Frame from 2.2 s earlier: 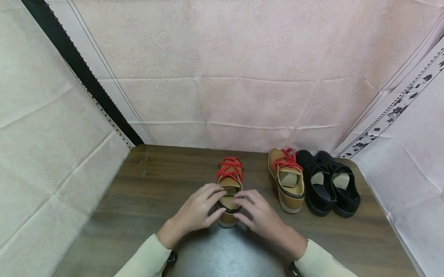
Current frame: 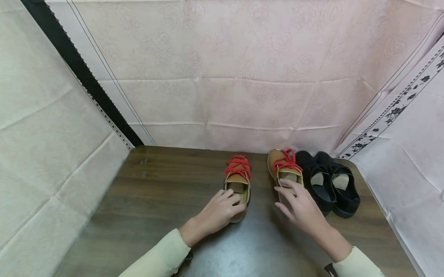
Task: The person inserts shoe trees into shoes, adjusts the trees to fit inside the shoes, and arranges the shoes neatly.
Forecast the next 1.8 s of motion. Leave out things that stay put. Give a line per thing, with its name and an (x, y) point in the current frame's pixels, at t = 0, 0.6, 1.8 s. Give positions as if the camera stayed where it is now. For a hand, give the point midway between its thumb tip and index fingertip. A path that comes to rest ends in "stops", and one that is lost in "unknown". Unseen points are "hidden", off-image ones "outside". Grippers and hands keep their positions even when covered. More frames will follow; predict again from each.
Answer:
tan shoe with red laces: (237, 187) (247, 184) (258, 181)
left hand: (240, 208) (250, 204) (265, 201)
right hand: (274, 195) (282, 192) (289, 188)

